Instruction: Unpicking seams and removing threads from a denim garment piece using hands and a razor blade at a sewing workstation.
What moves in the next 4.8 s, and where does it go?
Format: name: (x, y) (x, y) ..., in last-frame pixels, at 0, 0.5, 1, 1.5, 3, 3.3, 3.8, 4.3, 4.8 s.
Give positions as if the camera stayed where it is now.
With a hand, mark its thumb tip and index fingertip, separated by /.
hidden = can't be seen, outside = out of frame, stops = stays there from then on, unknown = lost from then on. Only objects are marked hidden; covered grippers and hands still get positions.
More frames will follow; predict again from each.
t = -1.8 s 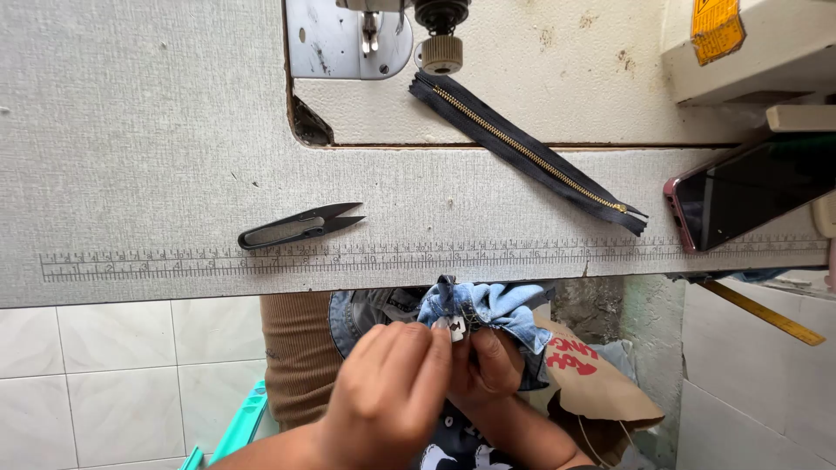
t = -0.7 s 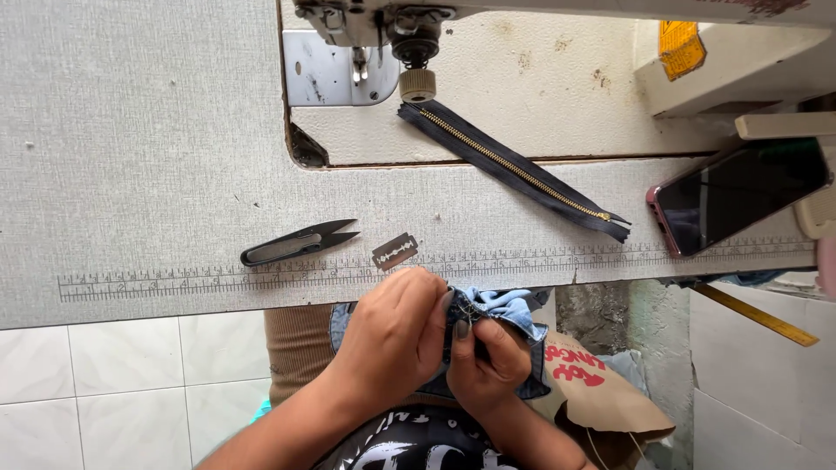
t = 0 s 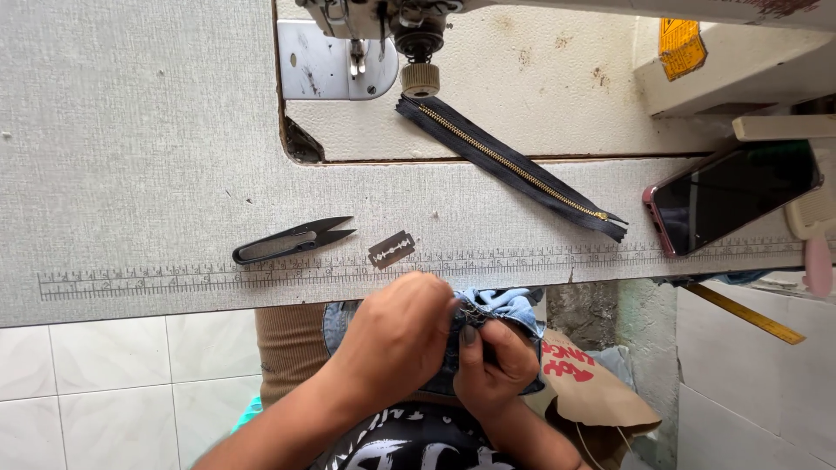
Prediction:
blue denim garment: (486, 313) (484, 331) (482, 346) (479, 368) (383, 407) (383, 451) (468, 426) (433, 340) (448, 314)
left hand: (452, 303)/(440, 317) (457, 330)/(449, 343) (478, 382)/(443, 403) (402, 427)/(384, 455) outside outside (566, 368)/(528, 365) (324, 247)/(303, 225) (398, 266)/(378, 234)
right hand: (474, 331)/(472, 344) (507, 350)/(507, 354) (491, 370)/(497, 389) (579, 382)/(577, 404) (419, 434)/(412, 379) outside/(407, 461) outside (483, 309)/(472, 304) (483, 292)/(476, 298)

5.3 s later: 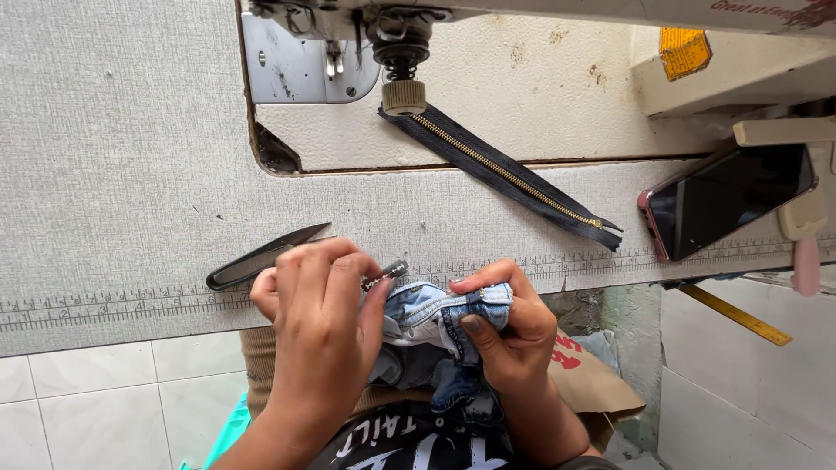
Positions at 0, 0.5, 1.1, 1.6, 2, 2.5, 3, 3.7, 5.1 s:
blue denim garment: (438, 337) (453, 353) (455, 349) (458, 357) (454, 355) (463, 358) (427, 341) (469, 351) (469, 356)
double-edge razor blade: (384, 274) (465, 323) (469, 303) (464, 308) (467, 305) (466, 305) (413, 287) (345, 265) hidden
left hand: (381, 277)/(372, 276) (435, 320)/(452, 322) (446, 324)/(455, 301) (443, 329)/(447, 307) (441, 324)/(454, 306) (449, 322)/(449, 304) (367, 265)/(370, 240) (455, 368)/(438, 391) (444, 290)/(441, 275)
right hand: (469, 314)/(461, 317) (470, 316)/(452, 307) (460, 315)/(454, 315) (462, 315)/(451, 310) (461, 312)/(449, 307) (463, 312)/(454, 312) (466, 329)/(456, 327) (452, 385)/(469, 378) (511, 380)/(504, 354)

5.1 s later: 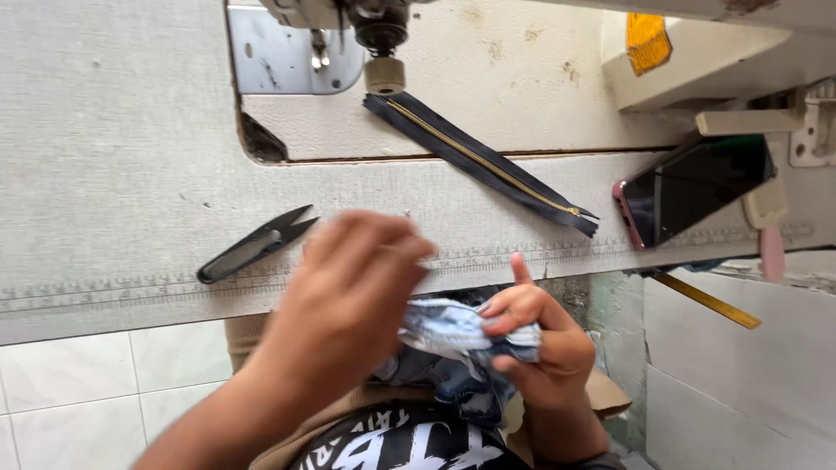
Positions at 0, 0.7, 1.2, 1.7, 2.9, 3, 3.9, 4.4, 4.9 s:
blue denim garment: (455, 339) (422, 328) (445, 332) (454, 335) (457, 340) (460, 341) (455, 337) (461, 343) (462, 345)
double-edge razor blade: hidden (336, 277) (436, 302) (460, 290) (455, 294) (455, 290) (450, 293) (452, 296) (451, 302)
left hand: (429, 269)/(426, 255) (337, 306)/(334, 279) (417, 311)/(423, 301) (436, 292)/(451, 285) (439, 301)/(446, 294) (441, 299)/(446, 292) (436, 301)/(439, 290) (442, 308)/(441, 294) (440, 307)/(437, 301)
right hand: (495, 360)/(488, 337) (464, 304)/(465, 303) (462, 307)/(461, 300) (460, 309)/(455, 289) (459, 308)/(455, 299) (458, 306)/(453, 292) (460, 305)/(455, 294) (463, 303)/(455, 293) (459, 307)/(454, 302)

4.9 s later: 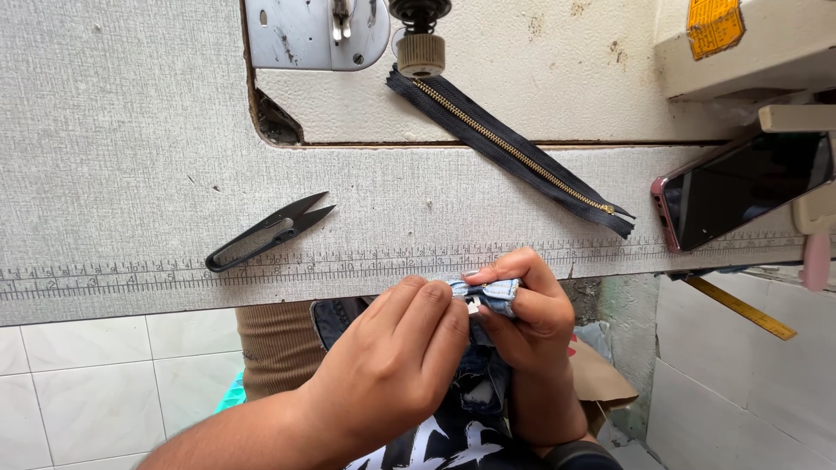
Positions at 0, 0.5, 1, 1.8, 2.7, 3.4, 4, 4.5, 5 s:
blue denim garment: (479, 346) (468, 342) (473, 345) (475, 343) (491, 348) (442, 321) (432, 325) (466, 342) (481, 348)
double-edge razor blade: (473, 307) (467, 304) (462, 302) (470, 299) (487, 294) (406, 204) stops
black thread snips: (269, 234) (269, 234) (269, 234) (269, 234) (269, 234) (269, 234) (297, 234) (460, 313) (471, 303)
left hand: (461, 312)/(457, 304) (450, 316)/(453, 308) (449, 307)/(445, 312) (464, 306)/(450, 312) (477, 297)/(466, 303) (382, 216)/(362, 175) (286, 238)/(280, 246) (456, 330)/(451, 299) (468, 314)/(458, 292)

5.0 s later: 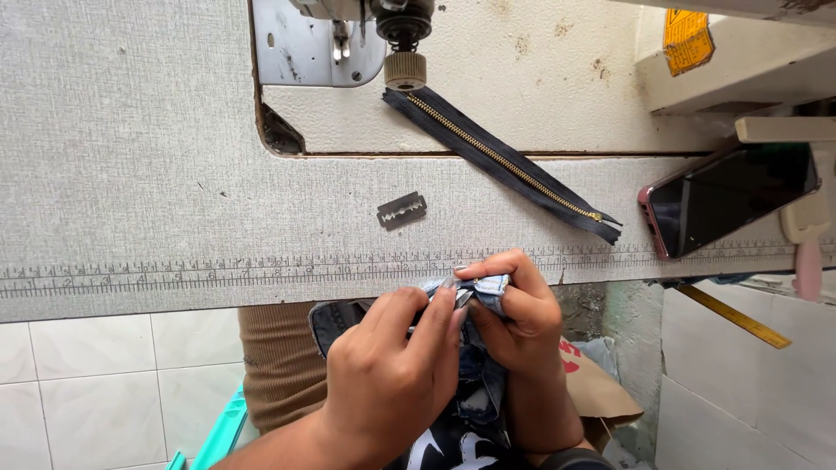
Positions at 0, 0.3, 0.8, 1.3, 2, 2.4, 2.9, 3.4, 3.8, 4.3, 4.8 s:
blue denim garment: (473, 346) (474, 344) (465, 345) (474, 349) (482, 347) (486, 348) (477, 350) (466, 360) (447, 354) (466, 380) (470, 395)
black thread snips: (461, 300) (462, 297) (441, 310) (454, 312) (466, 303) (473, 294) (449, 317) (447, 320) (454, 321) (462, 321) (469, 322)
left hand: (457, 309)/(448, 289) (460, 303)/(441, 316) (453, 300)/(427, 322) (461, 327)/(442, 320) (472, 316)/(448, 320) (472, 305)/(455, 306) (464, 316)/(439, 322) (467, 334)/(480, 295) (425, 434)/(411, 418) (440, 421)/(421, 401) (504, 370)/(508, 357)
right hand: (473, 300)/(470, 303) (473, 304)/(469, 296) (471, 309)/(464, 292) (472, 295)/(474, 307) (480, 293)/(471, 281) (478, 292)/(487, 309) (470, 311)/(471, 296) (476, 335)/(485, 331) (449, 429)/(483, 422) (491, 442)/(500, 440) (532, 438)/(506, 411)

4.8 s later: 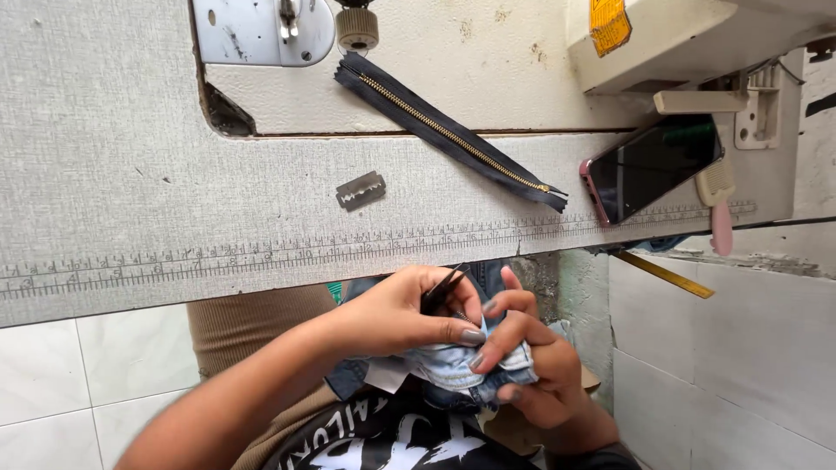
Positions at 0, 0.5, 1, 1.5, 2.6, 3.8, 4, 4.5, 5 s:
blue denim garment: (444, 363) (430, 324) (422, 320) (421, 313) (405, 312) (412, 320) (442, 337) (421, 298) (411, 301)
black thread snips: (438, 292) (438, 373) (480, 358) (475, 342) (441, 343) (227, 214) stops
left hand: (474, 335)/(477, 324) (436, 388)/(439, 338) (479, 370)/(466, 331) (477, 353)/(459, 346) (438, 358)/(435, 335) (332, 230)/(316, 188) (428, 297)/(464, 274) (449, 345)/(437, 342) (420, 333)/(414, 323)
right hand: (505, 391)/(479, 374) (499, 363)/(478, 343) (493, 349)/(467, 331) (487, 347)/(464, 322) (467, 338)/(461, 328) (458, 322)/(459, 323) (455, 321)/(454, 320) (455, 312)/(455, 317) (443, 298)/(450, 307)

